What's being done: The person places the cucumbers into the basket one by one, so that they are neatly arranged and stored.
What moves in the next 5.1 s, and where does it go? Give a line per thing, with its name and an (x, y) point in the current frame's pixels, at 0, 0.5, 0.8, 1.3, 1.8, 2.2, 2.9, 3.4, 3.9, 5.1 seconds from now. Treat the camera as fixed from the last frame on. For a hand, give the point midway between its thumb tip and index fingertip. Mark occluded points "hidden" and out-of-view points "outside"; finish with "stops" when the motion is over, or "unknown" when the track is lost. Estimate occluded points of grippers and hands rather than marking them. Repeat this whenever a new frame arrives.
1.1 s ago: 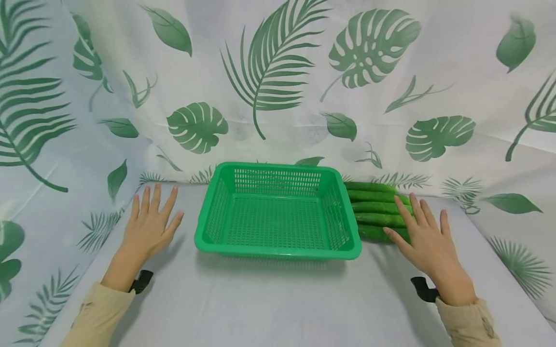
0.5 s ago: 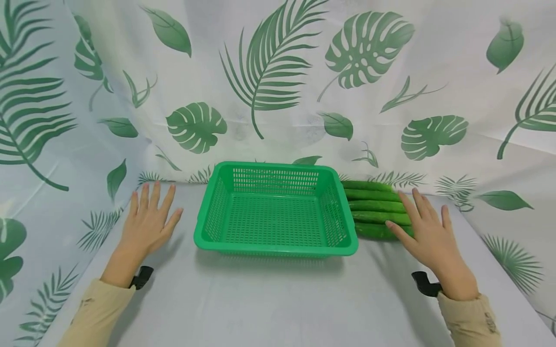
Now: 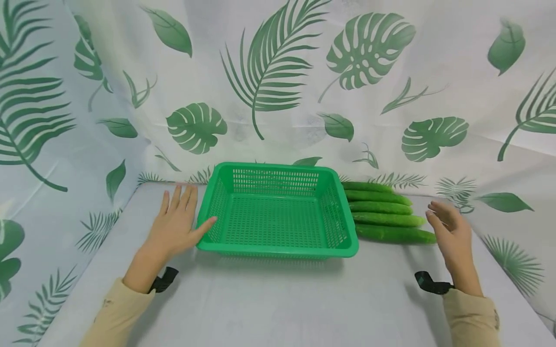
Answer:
green cucumber: (387, 234) (390, 234) (391, 234) (395, 233) (406, 218) (412, 181) (338, 139) (285, 159) (275, 184) (275, 207)
right hand: (439, 206) (432, 229) (424, 235) (431, 235) (451, 220) (460, 185) (385, 137) (327, 155) (308, 175) (329, 169)

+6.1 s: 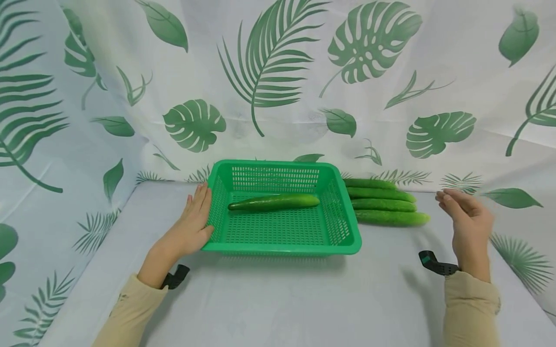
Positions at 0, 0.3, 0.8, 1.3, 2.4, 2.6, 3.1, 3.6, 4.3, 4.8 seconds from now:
green cucumber: (386, 218) (386, 218) (389, 221) (388, 222) (401, 217) (409, 208) (413, 187) (372, 158) (292, 154) (273, 178)
right hand: (450, 191) (439, 203) (422, 217) (418, 221) (443, 220) (454, 215) (462, 196) (424, 162) (335, 148) (309, 170)

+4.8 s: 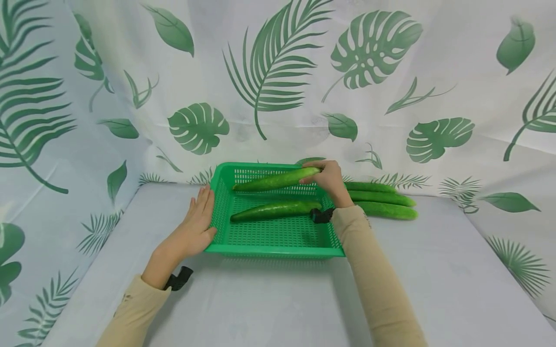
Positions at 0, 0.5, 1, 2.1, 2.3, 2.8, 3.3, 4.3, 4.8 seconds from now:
green cucumber: (276, 180) (274, 193) stops
right hand: (311, 173) (312, 187) (314, 192) (386, 156) (422, 165) (437, 197) (415, 206) (406, 222) (413, 221)

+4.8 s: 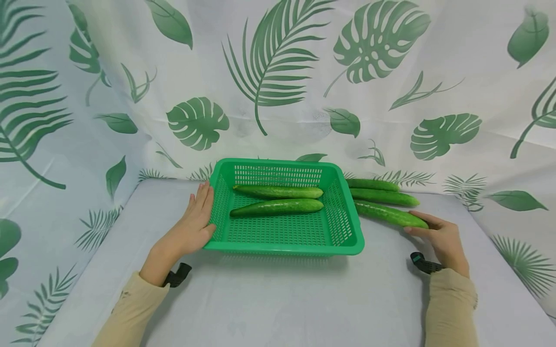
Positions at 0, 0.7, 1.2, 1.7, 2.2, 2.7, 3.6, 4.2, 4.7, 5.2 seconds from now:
green cucumber: (387, 215) (417, 202) (416, 179) (359, 169) (297, 199) (290, 213) (274, 218) stops
right hand: (416, 219) (461, 210) (466, 192) (410, 180) (344, 197) (332, 206) (317, 211) (320, 211) (329, 193) (394, 169)

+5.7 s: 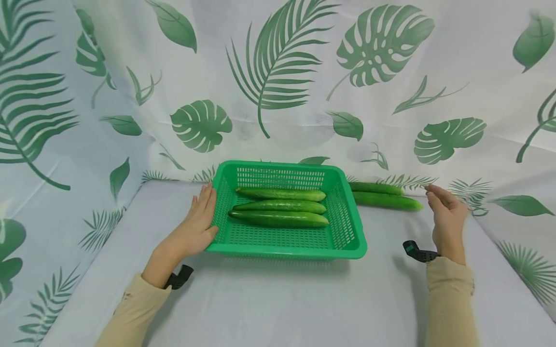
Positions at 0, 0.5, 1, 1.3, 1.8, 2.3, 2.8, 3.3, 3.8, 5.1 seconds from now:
green cucumber: (382, 200) (382, 199) (383, 208) (383, 209) (394, 208) (423, 190) (414, 159) (346, 152) (296, 184) (277, 233)
right hand: (436, 187) (423, 200) (412, 212) (413, 216) (430, 213) (470, 195) (467, 172) (403, 164) (349, 189) (327, 236)

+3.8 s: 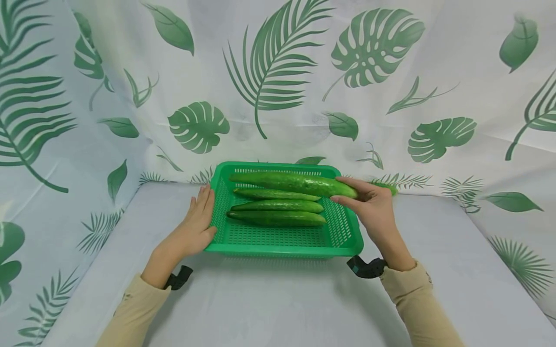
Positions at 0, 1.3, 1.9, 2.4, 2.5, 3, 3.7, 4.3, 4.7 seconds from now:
green cucumber: (294, 183) (275, 232) stops
green cucumber: (382, 187) (382, 187) (382, 187) (382, 187) (382, 187) (382, 187) (366, 190) (392, 186) (418, 162)
right hand: (345, 187) (324, 235) (329, 221) (374, 177) (385, 167) (399, 182) (391, 196) (429, 190) (465, 171)

